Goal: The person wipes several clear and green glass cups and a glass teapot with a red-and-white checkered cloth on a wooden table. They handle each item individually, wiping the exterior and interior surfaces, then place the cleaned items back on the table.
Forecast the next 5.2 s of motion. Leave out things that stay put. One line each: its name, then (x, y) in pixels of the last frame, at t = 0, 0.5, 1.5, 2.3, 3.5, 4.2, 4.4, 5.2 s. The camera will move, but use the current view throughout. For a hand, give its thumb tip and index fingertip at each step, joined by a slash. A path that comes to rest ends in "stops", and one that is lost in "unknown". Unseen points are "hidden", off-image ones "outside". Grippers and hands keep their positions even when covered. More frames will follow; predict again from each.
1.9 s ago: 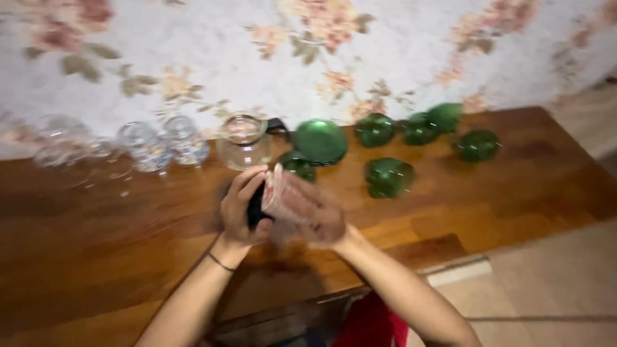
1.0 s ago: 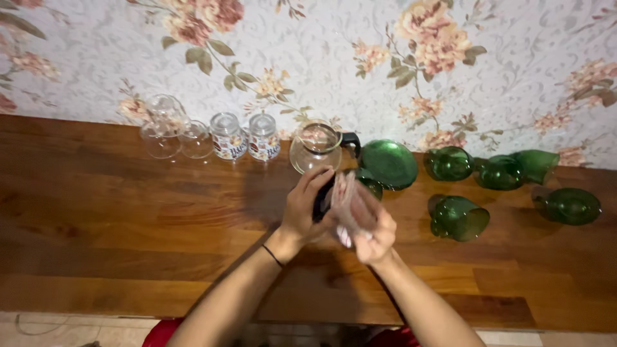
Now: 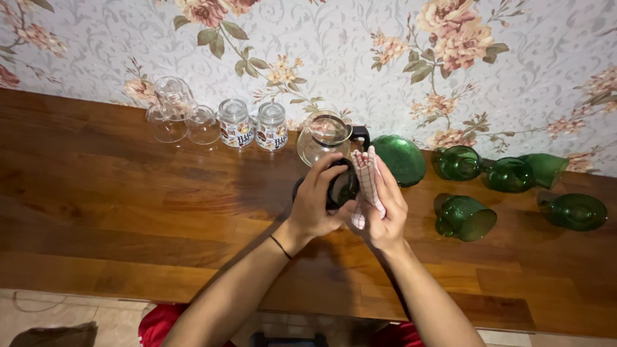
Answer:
red-and-white checkered cloth: (366, 186) (373, 178) (352, 196) (359, 191) (355, 198) (372, 188) (369, 184) (356, 188)
black-rimmed teapot strainer: (340, 185) (339, 181) (327, 185) (338, 183) (338, 187) (341, 181) (338, 169) (333, 179)
left hand: (356, 200)/(343, 166) (352, 196)/(341, 172) (338, 191)/(337, 171) (344, 196)/(345, 174) (332, 192)/(343, 175) (345, 194)/(344, 181) (340, 185)/(340, 177) (333, 197)/(339, 182)
right hand: (374, 199)/(372, 167) (378, 194)/(385, 159) (360, 209)/(351, 186) (364, 206)/(364, 187) (362, 213)/(351, 189) (379, 203)/(379, 171) (379, 197)/(377, 169) (359, 208)/(353, 187)

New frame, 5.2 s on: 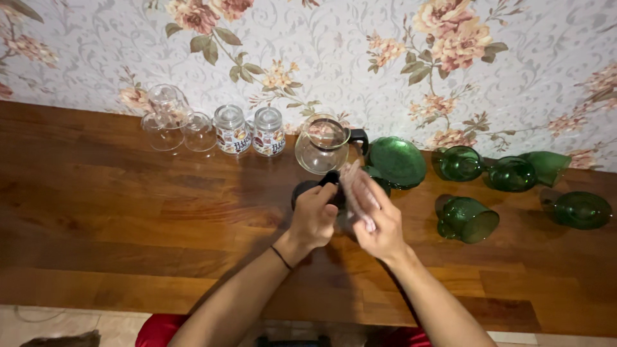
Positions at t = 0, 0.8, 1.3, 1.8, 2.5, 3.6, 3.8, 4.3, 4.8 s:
red-and-white checkered cloth: (356, 196) (354, 210) (382, 192) (384, 204) (369, 193) (356, 233) (361, 211) (342, 225) (362, 228)
black-rimmed teapot strainer: (333, 187) (333, 191) (334, 176) (365, 197) (325, 192) (334, 196) (329, 193) (329, 192) (336, 191)
left hand: (333, 206)/(339, 190) (325, 211)/(338, 203) (350, 205)/(349, 193) (373, 228)/(367, 188) (302, 197)/(325, 165) (324, 197)/(336, 176) (319, 193)/(326, 167) (312, 193)/(330, 171) (332, 200)/(335, 171)
right hand: (360, 215)/(353, 194) (362, 233)/(348, 211) (393, 202)/(390, 168) (377, 203)/(376, 171) (368, 203)/(380, 170) (356, 231)/(342, 208) (373, 217)/(361, 189) (353, 229)/(337, 213) (369, 227)/(351, 200)

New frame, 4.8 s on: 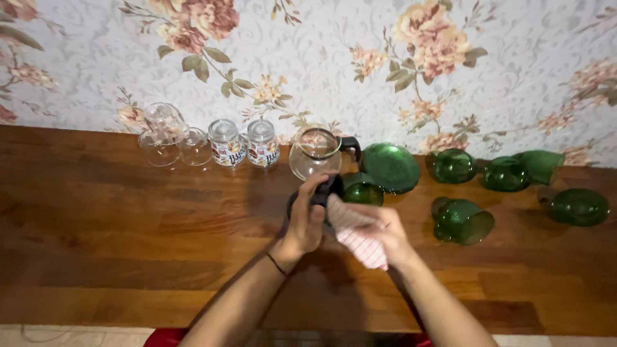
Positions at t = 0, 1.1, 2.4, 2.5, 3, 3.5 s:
red-and-white checkered cloth: (356, 232) (350, 229) (344, 208) (341, 210) (337, 213) (335, 218)
left hand: (323, 205)/(326, 176) (335, 196)/(337, 176) (319, 198)/(328, 175) (319, 196)/(327, 173) (313, 198)/(325, 174) (321, 196)/(327, 177)
right hand: (362, 231)/(344, 204) (357, 218)/(344, 198) (353, 222)/(345, 192) (349, 224)/(337, 194) (344, 232)/(329, 199) (343, 233)/(327, 204)

